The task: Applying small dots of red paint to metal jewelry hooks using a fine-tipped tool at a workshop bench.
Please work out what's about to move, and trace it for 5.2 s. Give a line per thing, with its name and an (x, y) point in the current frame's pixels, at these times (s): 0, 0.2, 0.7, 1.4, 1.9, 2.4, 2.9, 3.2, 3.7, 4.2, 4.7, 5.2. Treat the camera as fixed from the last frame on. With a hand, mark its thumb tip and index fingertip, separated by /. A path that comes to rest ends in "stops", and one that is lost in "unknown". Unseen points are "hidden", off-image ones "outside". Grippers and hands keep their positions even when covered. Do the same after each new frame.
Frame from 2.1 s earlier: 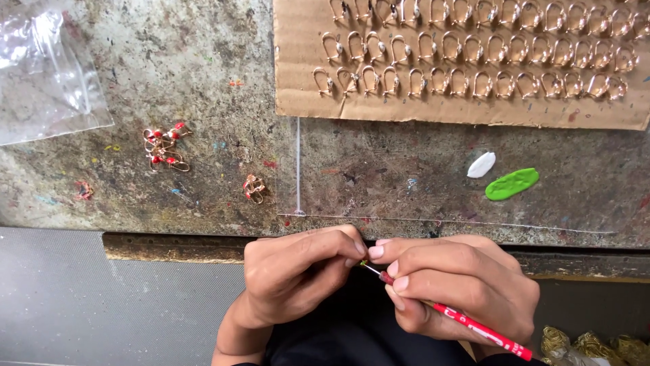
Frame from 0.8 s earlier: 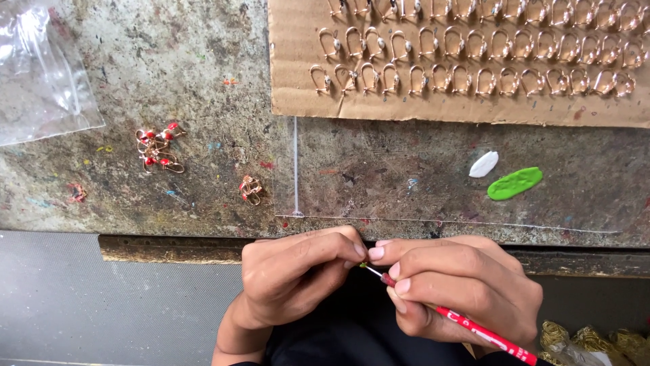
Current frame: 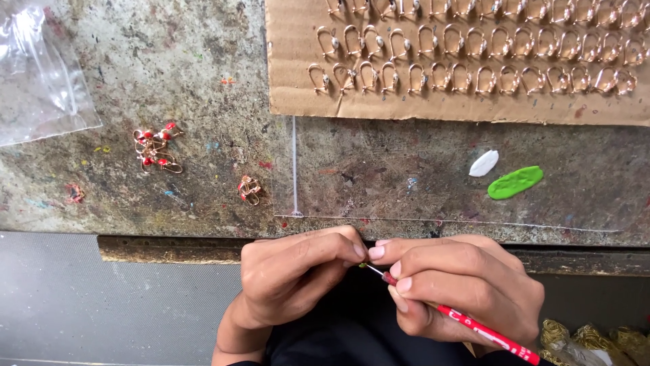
red fine-tipped dotting tool: (462, 318) (461, 318) (461, 318) (460, 318) (460, 318) (466, 322) (492, 324) (489, 324) (511, 341) outside outside outside
metal hook with red and green charm: (363, 263) (362, 264) (361, 265) (360, 264) (361, 264) (362, 265) (365, 275) (368, 277) (367, 291) (363, 282) (332, 255) (368, 270)
left hand: (344, 257)/(354, 258) (343, 256)/(355, 259) (343, 257)/(354, 258) (343, 259)/(354, 258) (344, 257)/(354, 260) (345, 259)/(354, 257) (353, 269)/(349, 266) (360, 279)/(354, 279) (355, 272)/(356, 292) (362, 275)/(355, 277) (331, 245)/(326, 252) (361, 260)/(356, 262)
right hand: (392, 298)/(402, 287) (392, 298)/(401, 286) (393, 297)/(404, 287) (392, 299)/(402, 287) (394, 298)/(403, 286) (406, 297)/(416, 292) (431, 285)/(449, 289) (428, 288)/(443, 287) (463, 309)/(476, 306) outside outside outside

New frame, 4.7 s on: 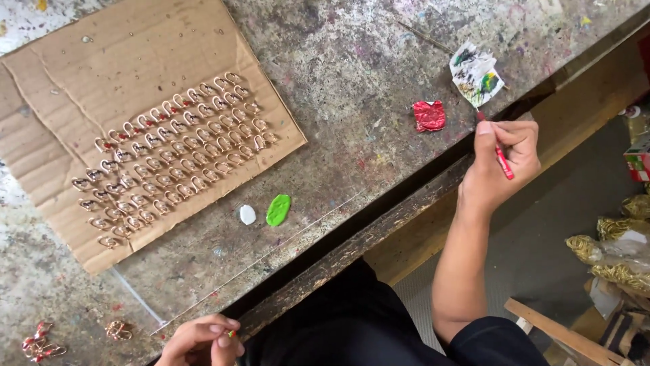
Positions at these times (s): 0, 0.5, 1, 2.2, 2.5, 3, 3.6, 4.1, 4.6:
red fine-tipped dotting tool: (498, 150) (484, 175) (288, 234) (264, 324) stops
metal hook with red and green charm: (231, 333) (234, 328) (227, 328) (216, 330) stops
left hand: (224, 327)/(225, 335) (227, 325)/(220, 329) (215, 327)/(213, 328) (209, 330)/(204, 325) stops
right hand: (489, 121)/(491, 139) (470, 153)/(485, 158) (253, 228)/(262, 226) (234, 332)/(242, 327) (234, 331)/(238, 325) (235, 332)/(235, 326) (241, 337)/(237, 331) stops

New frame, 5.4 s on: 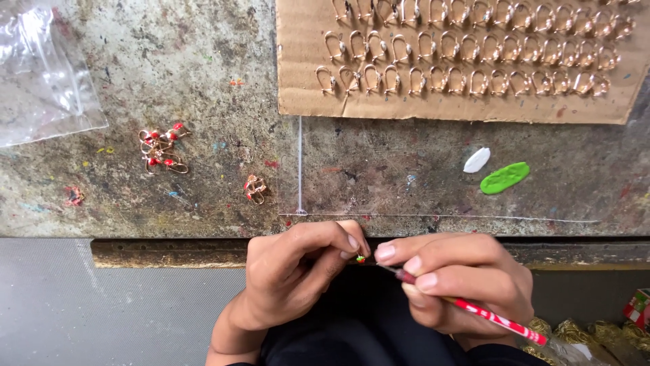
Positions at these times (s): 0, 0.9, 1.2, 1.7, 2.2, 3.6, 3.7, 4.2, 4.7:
red fine-tipped dotting tool: (463, 304) (578, 235) (590, 244) (451, 308) (440, 296) (444, 296) (444, 296) (444, 295) (454, 306)
metal hook with red and green charm: (361, 258) (370, 260) (370, 255) (364, 238) (363, 236) (365, 239) stops
left hand: (347, 249)/(350, 245) (363, 252)/(355, 256) (365, 250)/(353, 254) (358, 239)/(342, 239) stops
right hand: (414, 297)/(426, 284) (518, 194)/(526, 196) (530, 200)/(543, 208) (394, 279)/(418, 278) (388, 267)/(409, 269) (392, 271)/(412, 267) (392, 272)/(412, 267) (392, 273)/(413, 269) (412, 290)/(427, 283)

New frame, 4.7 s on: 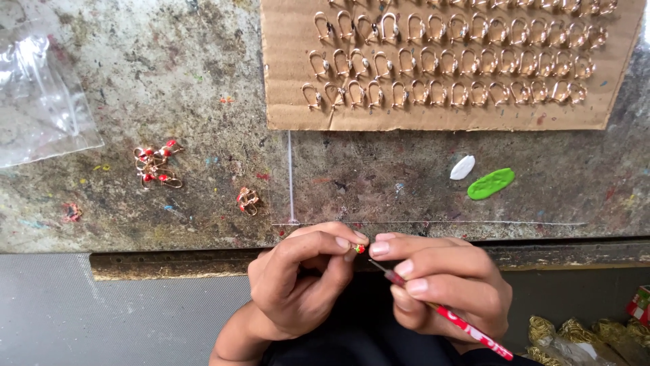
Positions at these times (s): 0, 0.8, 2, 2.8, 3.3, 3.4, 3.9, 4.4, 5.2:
red fine-tipped dotting tool: (442, 310) (554, 258) (439, 313) (434, 307) (433, 307) (433, 307) (433, 306) (435, 307) (476, 347)
metal hook with red and green charm: (359, 248) (358, 275) (355, 265) (353, 265) (354, 264) (354, 264) (356, 263) (355, 263) (362, 269)
left hand: (348, 249)/(340, 244) (341, 264)/(348, 269) (339, 259)/(341, 254) (336, 258)/(340, 252) (336, 258)/(340, 252) (337, 258)/(341, 252) (336, 259)/(343, 254) (336, 259)/(343, 255) (345, 262)/(350, 261)
right hand: (401, 295)/(416, 288) (497, 218)/(521, 221) (384, 290)/(402, 293) (380, 291)/(398, 289) (378, 291)/(396, 288) (378, 292)/(397, 289) (379, 288)/(397, 288) (379, 289)/(398, 288) (429, 315)/(448, 318)

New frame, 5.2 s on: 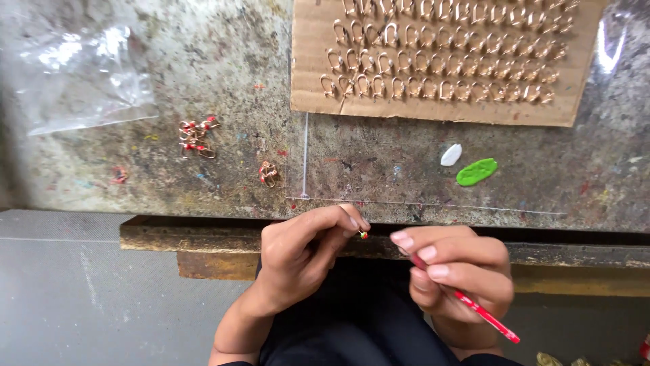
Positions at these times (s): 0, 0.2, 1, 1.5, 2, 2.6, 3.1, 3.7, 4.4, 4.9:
red fine-tipped dotting tool: (459, 296) (493, 302) (488, 290) (486, 286) (487, 288) (485, 288) (486, 288) (493, 287) stops
metal hook with red and green charm: (364, 234) (365, 263) outside outside outside outside outside outside stops
left hand: (349, 227)/(353, 226) (345, 246)/(354, 263) outside outside outside outside outside (281, 191)/(301, 162) (251, 167)/(256, 154) (245, 148)/(246, 138)
right hand: (419, 271)/(436, 273) (454, 276)/(472, 279) (455, 259)/(468, 266) (457, 258)/(467, 266) (456, 259)/(466, 264) (451, 257)/(464, 261) (454, 257)/(465, 260) (461, 259)/(477, 261) stops

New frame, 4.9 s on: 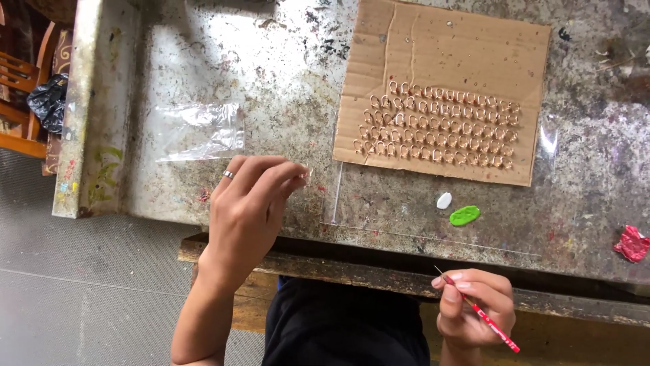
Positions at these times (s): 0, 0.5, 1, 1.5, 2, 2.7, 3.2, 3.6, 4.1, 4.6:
red fine-tipped dotting tool: (479, 311) (478, 310) (478, 311) (478, 311) (478, 311) (479, 311) (586, 342) outside outside (526, 282)
metal hook with red charm: hidden hidden hidden hidden (305, 191) (295, 200) (335, 294) (290, 270) (348, 280) (363, 276)
metal hook with red charm: (306, 175) (307, 159) stops
left hand: (299, 177)/(301, 170) (304, 176)/(298, 170) (302, 178)/(297, 161) (294, 174)/(297, 169) (306, 195)/(302, 183) (291, 195)/(287, 198) (344, 293)/(334, 294) (286, 270)/(294, 268) (346, 276)/(348, 281) (359, 273)/(362, 276)
right hand: (452, 286)/(465, 289) (452, 286)/(465, 289) (452, 286)/(464, 289) (452, 286)/(464, 289) (450, 286)/(463, 289) (453, 286)/(468, 290) (564, 294)/(549, 312) outside outside (499, 258)/(514, 262)

